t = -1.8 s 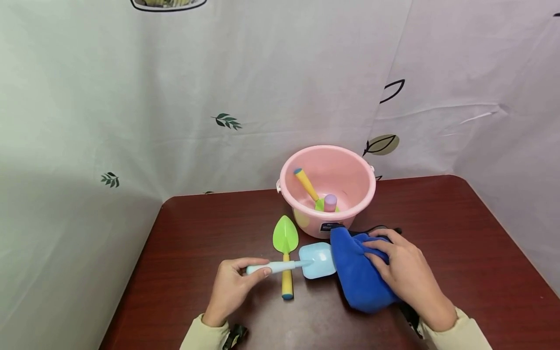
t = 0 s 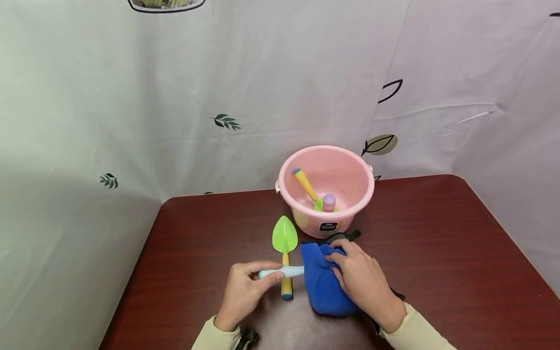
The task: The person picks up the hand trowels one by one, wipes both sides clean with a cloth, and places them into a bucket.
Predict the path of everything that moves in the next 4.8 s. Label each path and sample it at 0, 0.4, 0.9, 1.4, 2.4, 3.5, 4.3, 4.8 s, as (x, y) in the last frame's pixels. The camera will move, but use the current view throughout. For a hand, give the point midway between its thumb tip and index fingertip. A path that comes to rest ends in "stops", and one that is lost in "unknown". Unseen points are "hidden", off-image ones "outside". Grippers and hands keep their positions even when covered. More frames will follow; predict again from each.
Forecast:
light blue toy shovel: (301, 270) (302, 269) (299, 268) (291, 266) (293, 259) (294, 260) (298, 260) (292, 262)
blue cleaning cloth: (333, 280) (336, 277) (347, 277) (360, 271) (368, 269) (363, 268) (343, 275) (330, 278)
left hand: (279, 274) (277, 272) (271, 272) (261, 268) (260, 265) (265, 267) (271, 269) (272, 268)
right hand: (325, 265) (331, 262) (341, 259) (359, 253) (369, 251) (362, 249) (339, 255) (325, 259)

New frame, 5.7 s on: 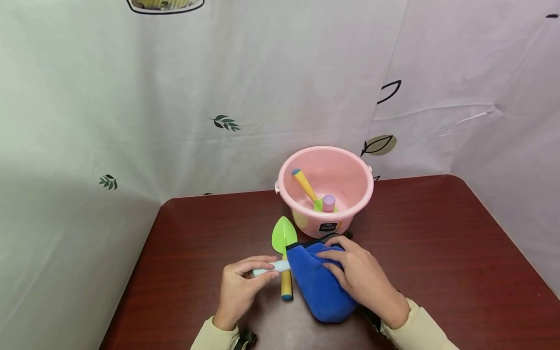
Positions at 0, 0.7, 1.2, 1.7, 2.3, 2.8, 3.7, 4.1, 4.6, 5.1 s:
light blue toy shovel: (285, 265) (296, 262) (293, 260) (293, 261) (295, 261) (287, 265) (299, 264) (297, 265) (290, 264) (279, 255)
blue cleaning cloth: (325, 282) (343, 276) (361, 274) (358, 272) (333, 276) (325, 278) (336, 276) (343, 276) (353, 275) (366, 269)
left hand: (272, 273) (267, 273) (263, 272) (265, 272) (274, 272) (277, 274) (271, 277) (266, 279) (258, 278) (243, 269)
right hand: (319, 264) (336, 257) (358, 253) (354, 250) (327, 255) (319, 259) (330, 257) (337, 256) (348, 255) (365, 250)

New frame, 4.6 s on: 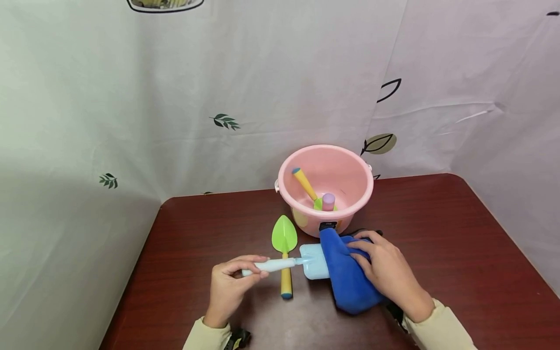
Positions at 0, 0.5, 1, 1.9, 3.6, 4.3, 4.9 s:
light blue toy shovel: (290, 262) (279, 254) (256, 230) (281, 188) (296, 195) (329, 205) (329, 205)
blue cleaning cloth: (353, 273) (366, 268) (370, 269) (370, 269) hidden (369, 270) (372, 269)
left hand: (258, 277) (243, 268) (217, 246) (258, 187) (287, 184) (268, 236) (279, 268)
right hand: (347, 253) (364, 249) (369, 249) (370, 249) unknown

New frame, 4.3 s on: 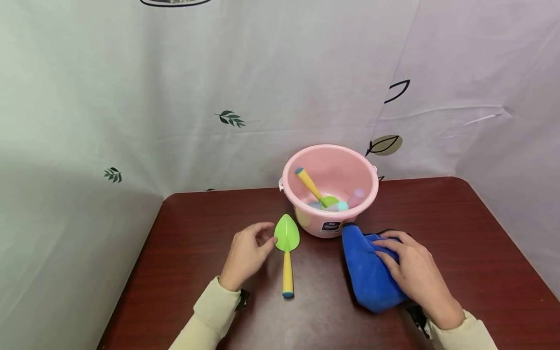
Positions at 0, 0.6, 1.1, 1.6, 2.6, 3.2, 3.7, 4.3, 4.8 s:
green trowel with yellow handle: (287, 254) (287, 254) (288, 254) (288, 254) (276, 251) (282, 260) (286, 267) (302, 271) (310, 270)
blue cleaning cloth: (373, 271) (375, 271) (376, 270) (376, 270) (373, 271) (367, 271) (361, 272) (352, 274) (345, 275)
left hand: (271, 234) (282, 267) (285, 271) (287, 271) (271, 283) (261, 295) (263, 301) (280, 293) (284, 281)
right hand: (374, 251) (376, 251) (377, 250) (377, 251) (374, 251) (366, 252) (359, 253) (350, 254) (340, 257)

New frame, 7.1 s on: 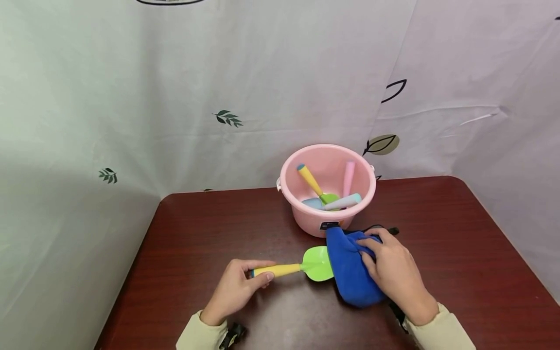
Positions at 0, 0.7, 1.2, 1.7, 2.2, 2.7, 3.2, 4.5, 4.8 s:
blue cleaning cloth: (357, 268) (345, 272) (333, 277) (333, 277) (338, 276) (346, 276) (358, 271) stops
left hand: (273, 274) (277, 271) (285, 271) (286, 273) (283, 274) (277, 274) (268, 273) (262, 267) (263, 266)
right hand: (358, 251) (346, 254) (331, 260) (330, 262) (337, 261) (345, 258) (359, 252) stops

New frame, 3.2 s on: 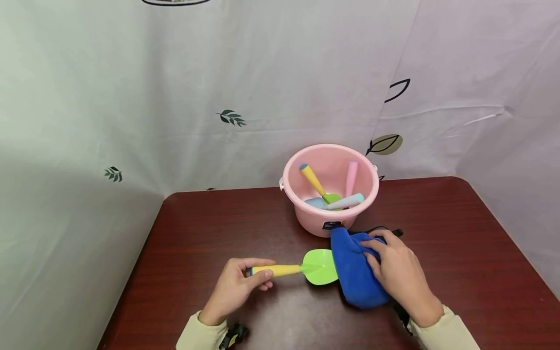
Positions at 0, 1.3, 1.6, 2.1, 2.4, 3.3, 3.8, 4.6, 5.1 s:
green trowel with yellow handle: (297, 269) (296, 263) (297, 257) (301, 260) (302, 260) (293, 263) (301, 261) (294, 258) (295, 258)
blue cleaning cloth: (361, 270) (362, 269) (360, 269) (350, 273) (344, 274) (329, 278) (338, 276) (360, 272) (361, 268)
right hand: (362, 252) (364, 251) (360, 252) (350, 253) (343, 255) (324, 261) (333, 258) (357, 253) (361, 249)

